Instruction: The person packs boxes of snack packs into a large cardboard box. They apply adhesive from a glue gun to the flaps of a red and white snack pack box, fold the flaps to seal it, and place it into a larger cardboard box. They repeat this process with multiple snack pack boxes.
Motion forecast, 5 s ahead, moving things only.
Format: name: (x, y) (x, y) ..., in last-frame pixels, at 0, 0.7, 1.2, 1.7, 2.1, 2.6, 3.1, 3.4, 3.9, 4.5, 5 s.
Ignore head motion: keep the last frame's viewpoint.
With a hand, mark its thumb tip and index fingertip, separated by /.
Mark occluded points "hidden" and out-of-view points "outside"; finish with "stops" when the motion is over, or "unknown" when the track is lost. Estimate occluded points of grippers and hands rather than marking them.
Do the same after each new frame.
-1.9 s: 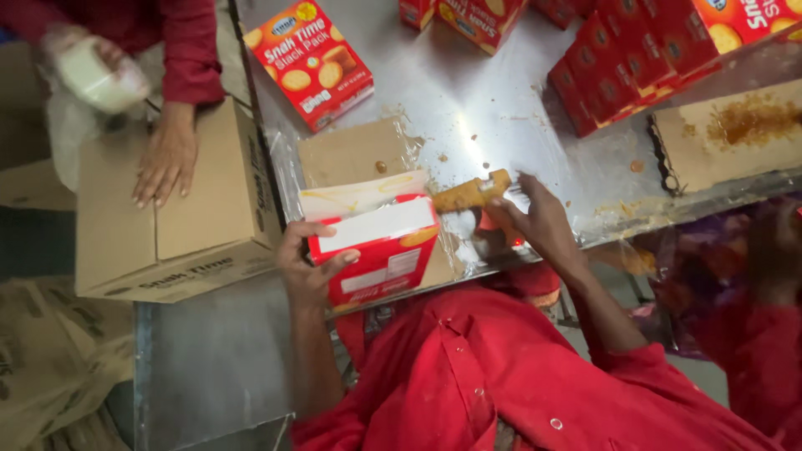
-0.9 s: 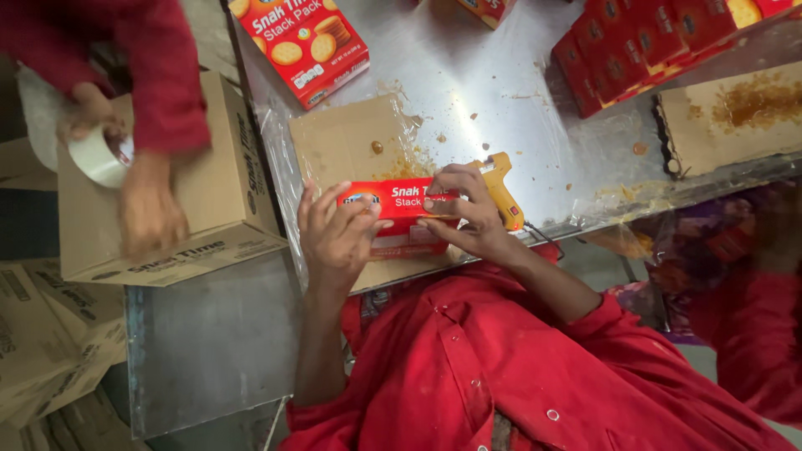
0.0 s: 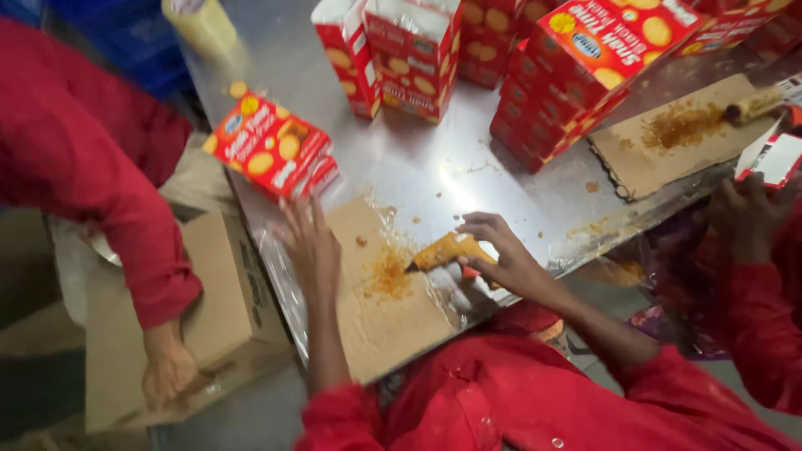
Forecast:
yellow glue gun: (451, 249) (451, 249) (451, 249) (451, 249) (451, 249) (451, 249) (451, 249) (451, 249) (458, 266) (461, 261) (449, 255)
red snack pack box: hidden (373, 133) (416, 331) (421, 329) (393, 327) (389, 325) (380, 321) (386, 318) (348, 340) (369, 325) (385, 329)
left hand: (324, 232)/(308, 193) (338, 292)/(317, 275) (422, 292)/(391, 263) (385, 342)/(330, 304) (384, 369)/(342, 323) (367, 346)/(371, 334) (382, 334)/(352, 318) (395, 330)/(366, 312) (337, 332)/(308, 330) (373, 302)/(340, 294) (407, 308)/(374, 297)
right hand: (465, 259)/(459, 229) (408, 147)/(408, 143) (422, 252)/(398, 202) (461, 389)/(433, 293) (454, 356)/(469, 293) (443, 319)/(437, 309) (407, 342)/(378, 313) (414, 332)/(390, 312) (480, 284)/(477, 266) (469, 284)/(458, 277) (461, 284)/(453, 262)

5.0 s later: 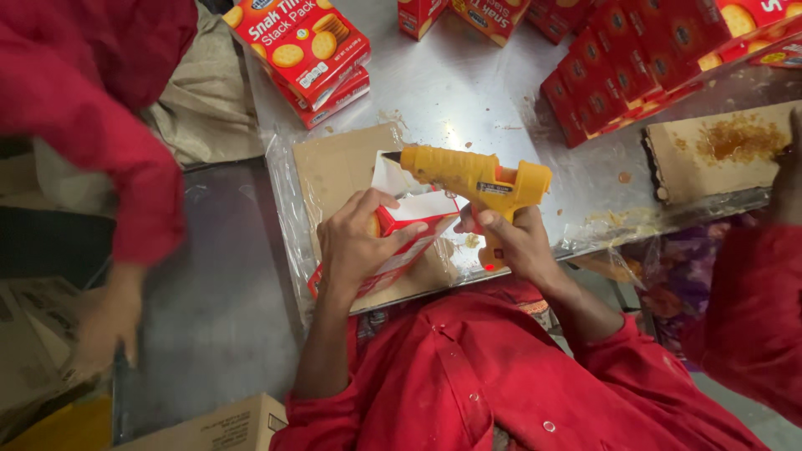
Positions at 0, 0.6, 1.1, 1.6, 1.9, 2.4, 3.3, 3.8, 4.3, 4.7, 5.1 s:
yellow glue gun: (482, 179) (497, 178) (473, 208) (489, 205) stops
red snack pack box: (399, 238) (391, 235) (363, 251) (403, 234) (401, 229) (410, 228) (243, 11) (243, 11) (243, 11) hidden hidden
red snack pack box: (421, 16) (421, 16) (421, 16) (421, 16) (421, 16) (421, 16) outside outside (424, 288) (413, 260) (394, 260)
left hand: (422, 225)/(389, 206) (406, 220)/(371, 203) (351, 239)/(324, 226) (387, 239)/(365, 220) (384, 235)/(354, 206) (388, 239)/(402, 177) outside outside (399, 342)/(355, 269) (377, 296)/(384, 283) (366, 246)/(355, 231)
right hand: (485, 214)/(478, 191) (499, 204)/(491, 206) (482, 223)/(492, 219) (435, 236)/(442, 213) (437, 232)/(446, 203) (443, 253)/(439, 226) (543, 201)/(549, 199) (528, 197)/(531, 194) (445, 322)/(451, 241) (452, 291)/(459, 252) (422, 266)/(415, 246)

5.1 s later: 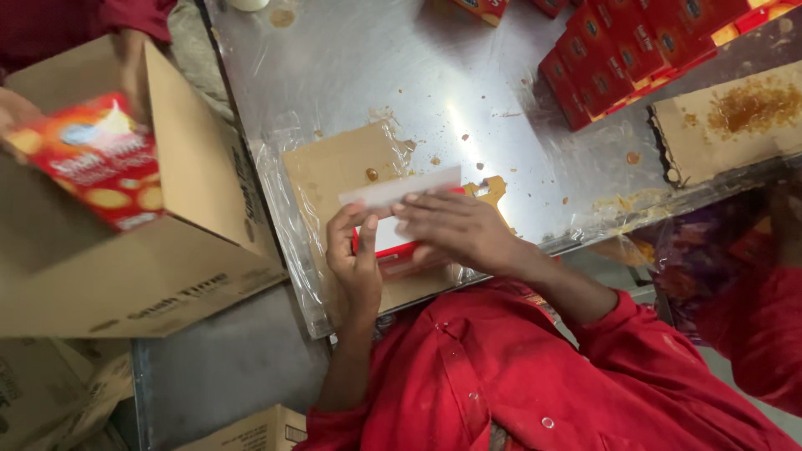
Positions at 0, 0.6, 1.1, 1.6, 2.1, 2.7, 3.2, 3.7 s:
yellow glue gun: (489, 190) (489, 190) (462, 204) (476, 191) (496, 171) (498, 167) (487, 195) (487, 195)
red snack pack box: (399, 228) (389, 236) (353, 236) (392, 234) (401, 227) (380, 230) (397, 248) (396, 246)
left hand: (371, 220)/(359, 207) (381, 250)/(351, 236) (335, 209)/(311, 210) (403, 219)/(371, 205) (413, 225)/(382, 209) (379, 223)/(351, 204) (376, 256)/(355, 232) (369, 256)/(322, 216)
right hand: (426, 233)/(418, 215) (465, 220)/(468, 182) (474, 227)/(451, 215) (471, 226)/(472, 196) (490, 207)/(491, 188) (499, 189)/(491, 198) (439, 255)/(434, 218) (424, 240)/(437, 205)

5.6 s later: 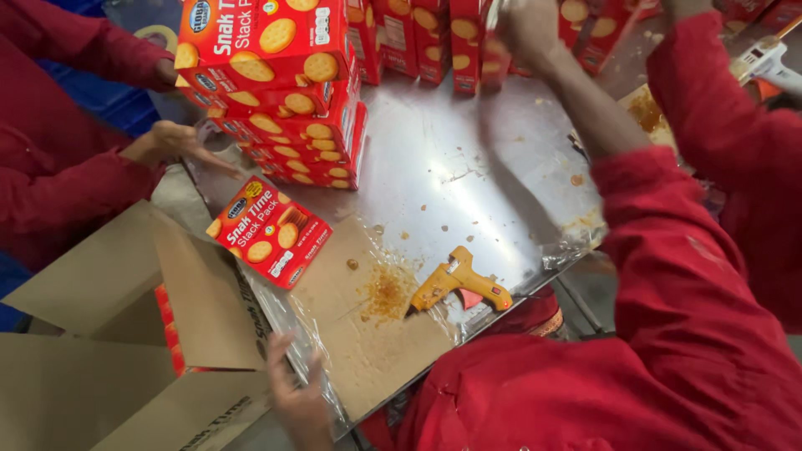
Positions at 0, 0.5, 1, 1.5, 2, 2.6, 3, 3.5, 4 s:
yellow glue gun: (456, 278) (456, 278) (456, 278) (456, 278) (456, 278) (445, 283) (444, 299) (452, 277) (448, 285)
red snack pack box: (495, 48) (355, 257) (390, 348) (368, 365) (378, 358) (349, 367) (375, 375) (361, 371) (378, 352)
left hand: (324, 351)/(285, 335) (379, 330)/(326, 305) (355, 390)/(347, 366) (344, 380)/(324, 368) (358, 380)/(328, 372) (325, 357)/(302, 356) (370, 363)/(337, 352) (352, 368)/(321, 358) (350, 367)/(326, 354)
right hand: (490, 45)/(497, 41) (438, 279)/(446, 230) (431, 389)/(429, 343) (397, 389)/(369, 365) (453, 306)/(442, 278) (446, 328)/(431, 306) (446, 342)/(442, 318) (452, 314)/(454, 300) (429, 338)/(422, 296)

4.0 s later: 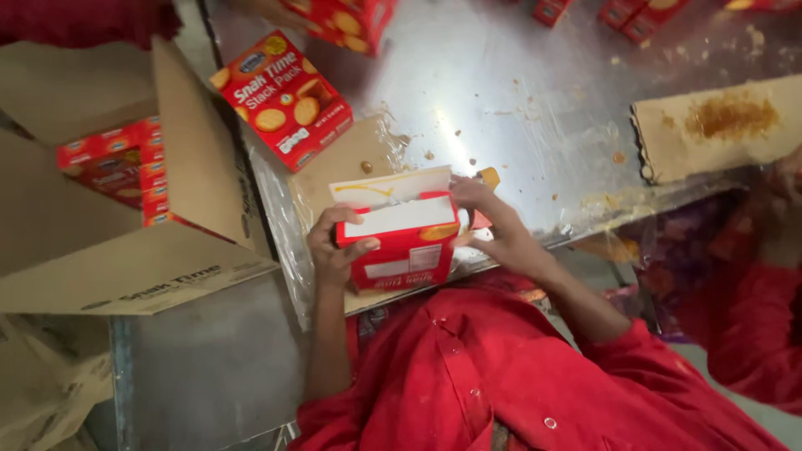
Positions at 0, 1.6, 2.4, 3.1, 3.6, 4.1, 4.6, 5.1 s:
yellow glue gun: (485, 183) (485, 183) (485, 183) (485, 183) (483, 199) (487, 192) (498, 192) (513, 181)
red snack pack box: (399, 238) (300, 95) stops
red snack pack box: hidden hidden (439, 215) (415, 230) (394, 233) (389, 247) (399, 262) (411, 258)
left hand: (372, 239)/(352, 221) (410, 170)/(377, 112) (397, 286)/(394, 255) (383, 242)/(361, 219) (366, 233)/(340, 215) (377, 205)/(354, 196) (421, 219)/(392, 202) (424, 222)/(395, 203)

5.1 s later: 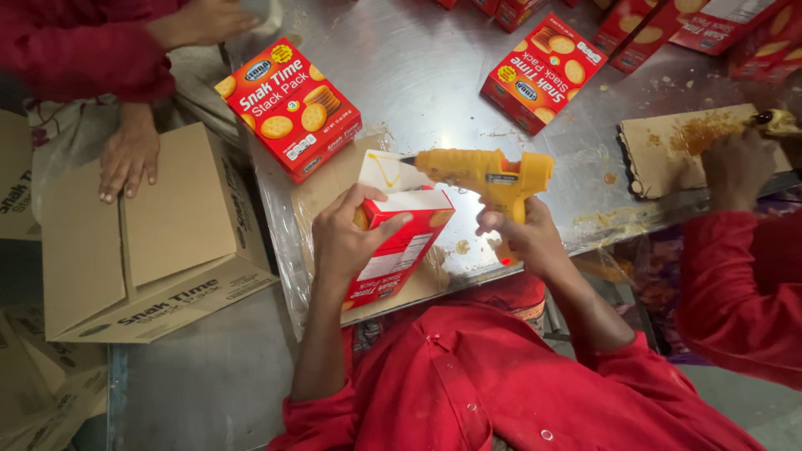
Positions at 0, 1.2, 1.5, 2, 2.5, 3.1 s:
yellow glue gun: (491, 175) (453, 198) (453, 198) (453, 198) (453, 198) hidden
red snack pack box: (395, 238) (376, 252) (379, 252) (412, 230) (297, 15) (300, 23)
left hand: (407, 216)/(378, 199) (359, 252)/(341, 231) (368, 256)/(337, 229) (386, 267)/(392, 216) (328, 154)/(322, 109) (377, 225)/(376, 192)
right hand: (486, 218)/(486, 201) (417, 260)/(415, 221) (418, 251)/(450, 223) (438, 269)/(435, 249) unknown

